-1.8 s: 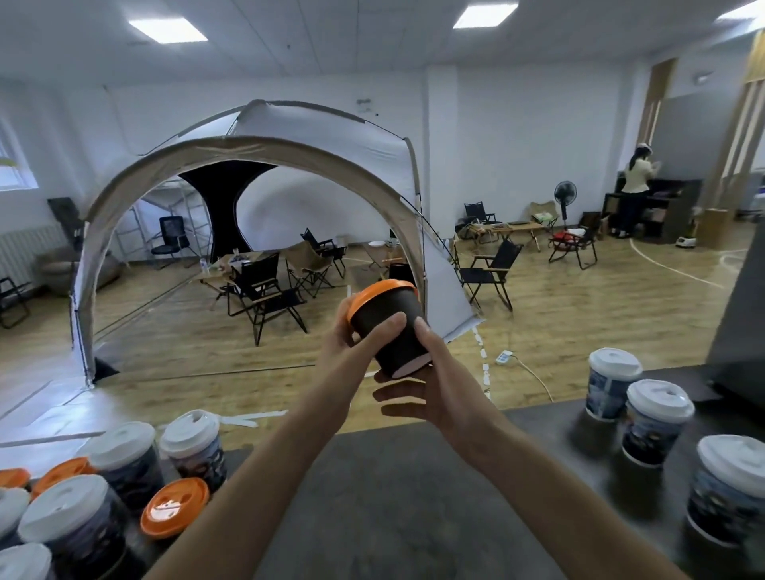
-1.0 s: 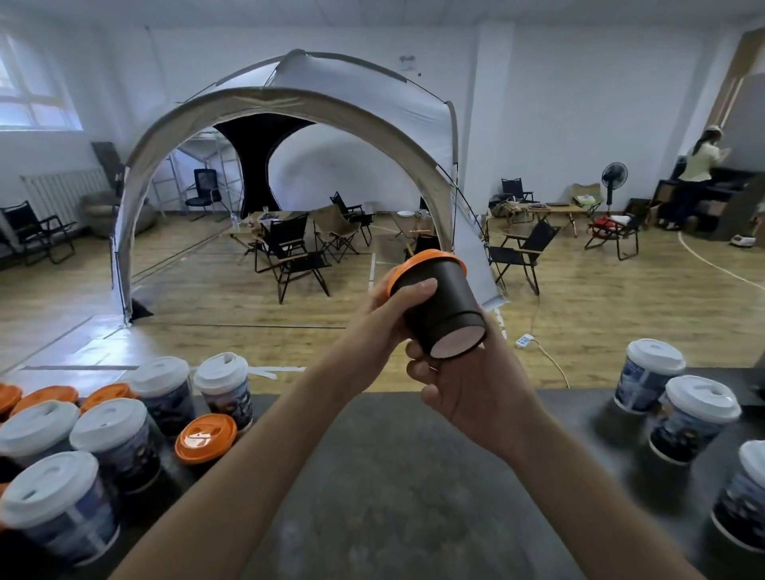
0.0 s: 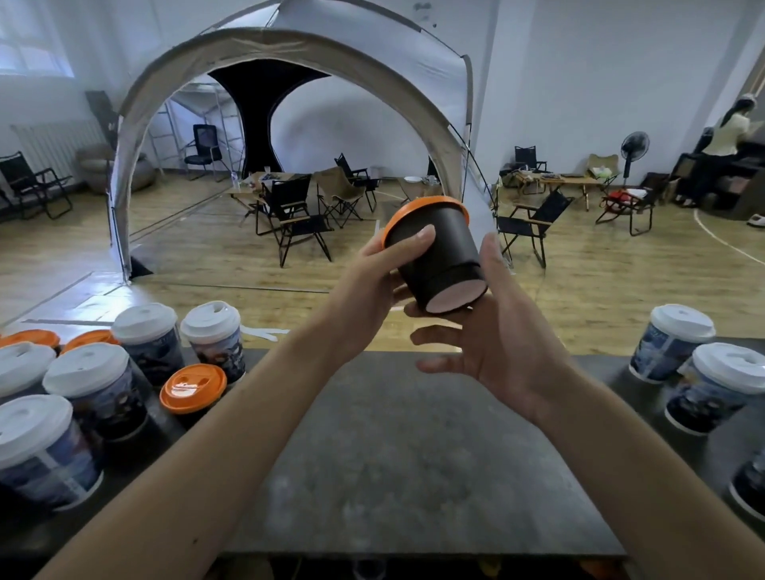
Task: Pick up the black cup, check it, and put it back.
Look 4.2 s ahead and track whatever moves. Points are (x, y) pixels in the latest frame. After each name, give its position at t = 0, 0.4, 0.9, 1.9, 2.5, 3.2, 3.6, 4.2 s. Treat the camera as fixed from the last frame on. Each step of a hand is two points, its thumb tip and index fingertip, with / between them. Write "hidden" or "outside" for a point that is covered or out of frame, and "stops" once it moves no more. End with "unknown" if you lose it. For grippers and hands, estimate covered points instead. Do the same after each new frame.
black cup with orange lid: (435, 255) (457, 263) (454, 255) (442, 261) (440, 268) (451, 273) (453, 277) (421, 344)
left hand: (427, 237)/(434, 237) (447, 254)/(443, 243) (449, 234)/(443, 223) (449, 246)/(443, 236) (427, 246)/(446, 256) (444, 258)/(450, 254) (435, 251)/(445, 253) (368, 317)/(438, 326)
right hand: (478, 239)/(406, 286) (501, 252)/(420, 293) (499, 247)/(419, 288) (485, 257)/(409, 294) (479, 261)/(398, 311) (496, 264)/(410, 312) (492, 267)/(418, 306) (402, 346)/(432, 312)

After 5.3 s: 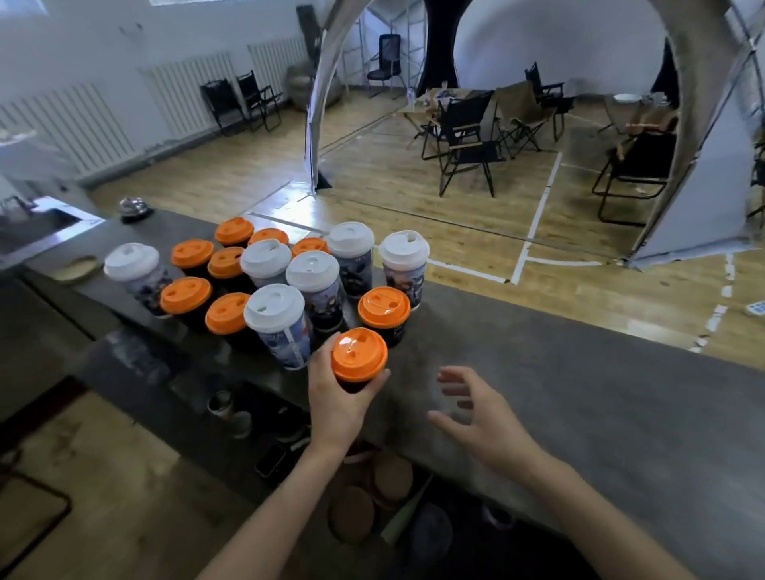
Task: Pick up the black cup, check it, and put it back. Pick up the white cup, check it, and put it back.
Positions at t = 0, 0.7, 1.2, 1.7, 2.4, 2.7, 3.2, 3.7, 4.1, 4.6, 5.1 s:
printed cup with white lid: outside outside outside outside (672, 424) (666, 430) (657, 433) stops
printed cup with white lid: outside outside outside outside (546, 347) (554, 347) stops
left hand: (388, 374)/(343, 334) (562, 404)/(541, 378) outside outside (582, 361)/(563, 312) (601, 371)/(568, 312) (597, 351)/(596, 319) (682, 388)/(721, 402) (700, 392)/(746, 405) (718, 386)/(744, 398) (711, 380)/(740, 402)
right hand: (428, 412)/(437, 371) (649, 395)/(674, 362) outside outside (695, 454)/outside (662, 451)/(752, 391) (649, 459)/(712, 411) (662, 475)/(697, 420) (664, 479)/(693, 417) (674, 482)/(705, 420) (677, 492)/(693, 429)

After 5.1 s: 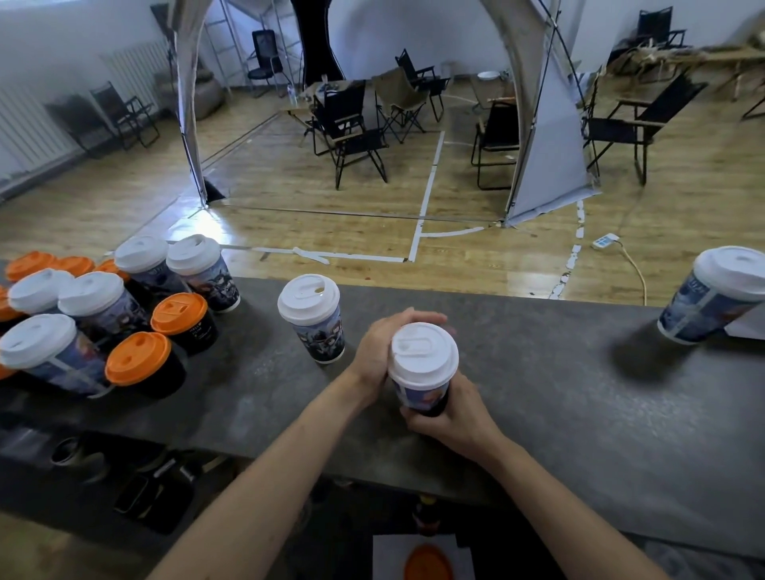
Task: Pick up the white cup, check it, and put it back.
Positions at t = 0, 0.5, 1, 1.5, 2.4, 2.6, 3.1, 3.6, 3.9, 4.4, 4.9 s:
left hand: (408, 314)/(436, 325) (385, 325)/(418, 336) (393, 319)/(414, 330) (395, 316)/(419, 330) (396, 314)/(428, 335) (386, 324)/(415, 332) (401, 316)/(427, 333) (404, 313)/(427, 329) (386, 320)/(413, 326) (391, 313)/(421, 326) (400, 314)/(431, 336)

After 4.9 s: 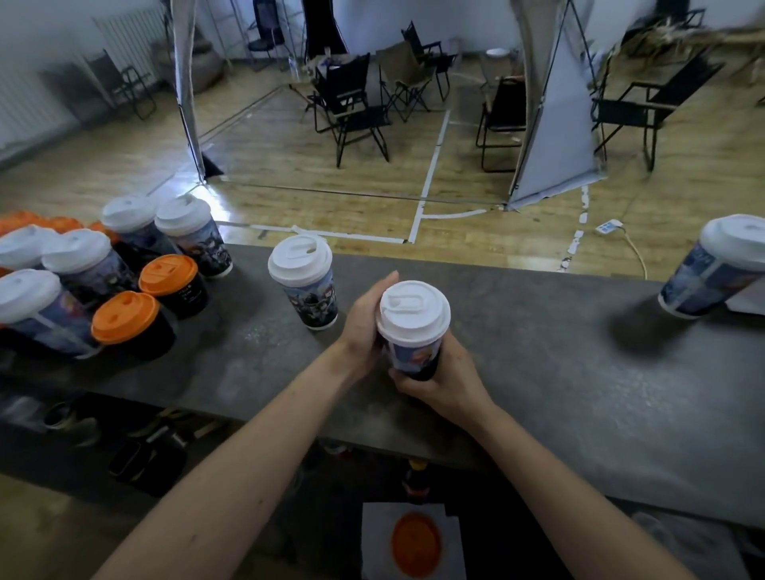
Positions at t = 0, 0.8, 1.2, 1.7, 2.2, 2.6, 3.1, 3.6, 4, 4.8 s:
printed cup with white lid: (414, 328) (422, 325) (419, 327) (414, 320) (441, 227) (444, 158) (465, 105) (445, 102) (441, 118) (462, 140)
left hand: (394, 277)/(425, 301) (401, 279)/(431, 301) (397, 281)/(431, 303) (392, 278)/(409, 287) (448, 170)/(437, 184) (448, 85)/(456, 119) (436, 23)/(485, 82) outside/(450, 66) (441, 23)/(447, 78) (468, 104)/(435, 101)
right hand: (390, 372)/(412, 320) (396, 367)/(422, 321) (398, 370)/(417, 324) (405, 366)/(417, 327) (472, 222)/(410, 252) (427, 223)/(485, 182) (527, 62)/(415, 155) (520, 54)/(413, 155) (485, 94)/(409, 179) (537, 143)/(420, 208)

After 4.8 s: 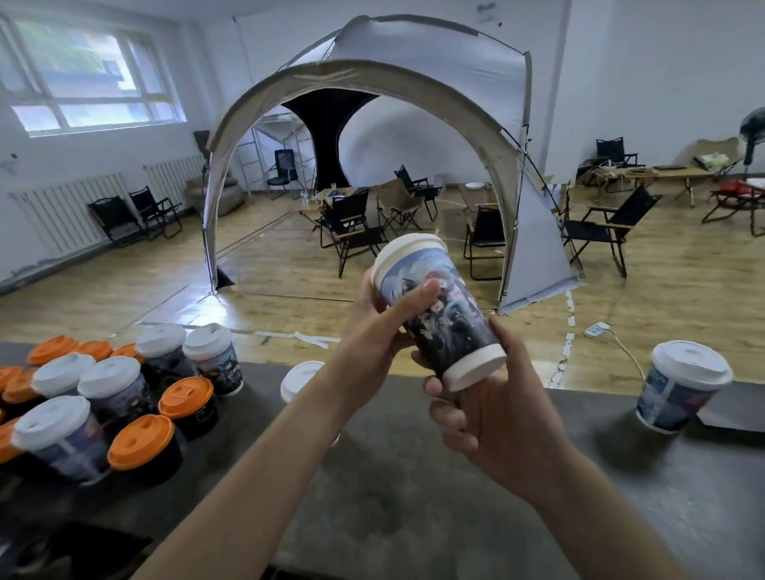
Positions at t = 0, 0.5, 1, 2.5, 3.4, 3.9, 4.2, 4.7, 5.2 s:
printed cup with white lid: (436, 311) (432, 322) (435, 323) (435, 336) (435, 373) (313, 332) (208, 325) (259, 358) (258, 356)
printed cup with white lid: (302, 383) (302, 383) (302, 383) (302, 383) (302, 383) (302, 383) (305, 399) (348, 417) (370, 427)
left hand: (437, 292)/(417, 275) (455, 303)/(415, 268) (461, 300)/(414, 260) (442, 312)/(409, 281) (371, 352)/(434, 363) (280, 297)/(281, 297) (224, 322)/(171, 298) (270, 358)/(232, 335) (273, 365)/(224, 339)
right hand: (485, 318)/(409, 360) (465, 328)/(410, 361) (459, 330)/(410, 374) (472, 352)/(407, 378) (407, 370)/(442, 321) (315, 405)/(355, 335) (288, 431)/(328, 362) (322, 457)/(346, 415) (334, 465)/(371, 427)

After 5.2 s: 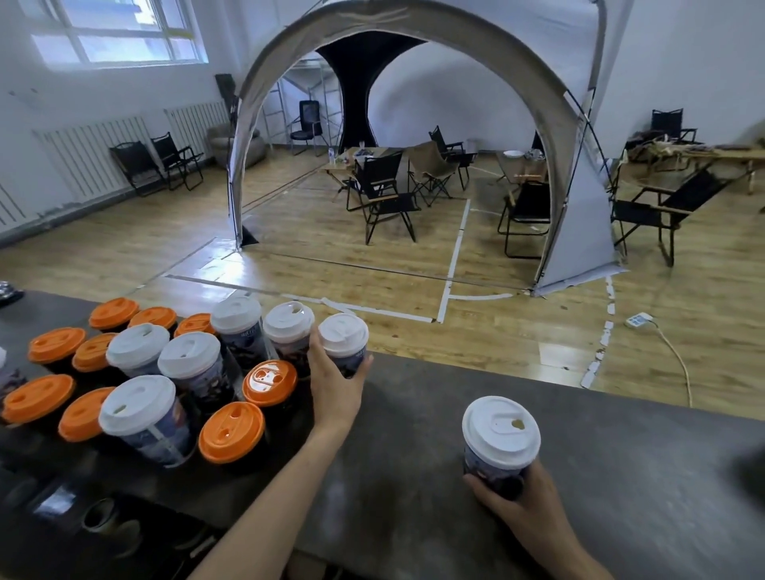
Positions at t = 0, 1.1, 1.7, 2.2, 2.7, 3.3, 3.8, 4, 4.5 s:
printed cup with white lid: (498, 445) (500, 460) (497, 456) (489, 462) (495, 455) (499, 456) (506, 456) (503, 456) (509, 451)
left hand: (371, 359)/(315, 325) (460, 422)/(488, 420) (461, 411)/(496, 427) (462, 407)/(495, 431) (460, 409)/(498, 424) (482, 398)/(517, 430) (486, 407)/(519, 427) (487, 397)/(519, 433) (475, 403)/(512, 420)
right hand: (466, 489)/(487, 439) (466, 506)/(492, 446) (464, 504)/(493, 446) (459, 504)/(484, 443) (459, 490)/(489, 434) (469, 500)/(490, 445) (467, 494)/(497, 438) (474, 496)/(491, 450) (472, 490)/(502, 434)

